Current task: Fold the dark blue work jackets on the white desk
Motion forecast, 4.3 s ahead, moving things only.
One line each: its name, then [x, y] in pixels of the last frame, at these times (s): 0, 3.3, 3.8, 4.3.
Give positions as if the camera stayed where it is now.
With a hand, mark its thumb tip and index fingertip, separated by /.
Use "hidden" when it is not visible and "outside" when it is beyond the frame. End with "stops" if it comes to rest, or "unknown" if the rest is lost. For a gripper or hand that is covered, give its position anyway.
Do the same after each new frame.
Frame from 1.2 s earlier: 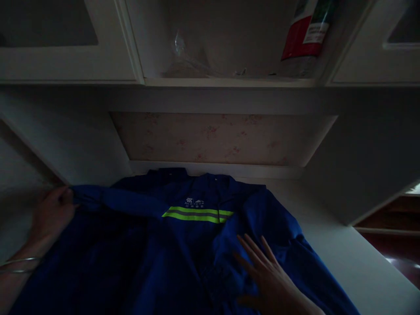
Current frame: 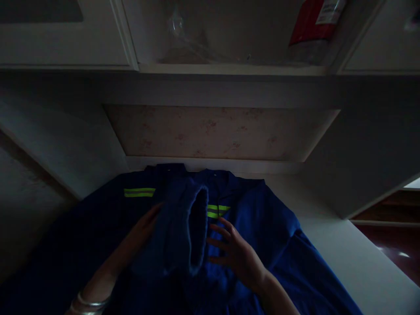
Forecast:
dark blue work jacket with reflective stripes: [240, 254] [242, 252] [234, 241] [262, 227]
left hand: [161, 214]/[167, 203] [159, 210]/[157, 210] [167, 223]/[161, 224] [206, 195]/[198, 189]
right hand: [234, 226]/[220, 218] [321, 227]/[321, 212] [310, 232]/[307, 227] [346, 193]/[350, 178]

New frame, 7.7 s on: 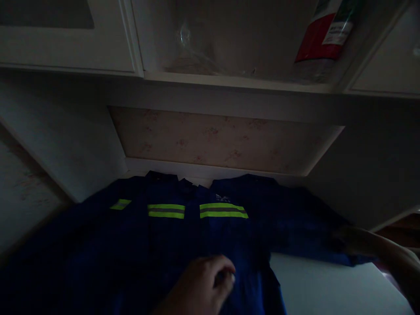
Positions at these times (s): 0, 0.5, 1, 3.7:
dark blue work jacket with reflective stripes: hidden [196, 243] [204, 228] [228, 249]
left hand: [233, 276]/[239, 273] [153, 190]/[148, 187] [149, 176]/[150, 175] [199, 260]/[204, 244]

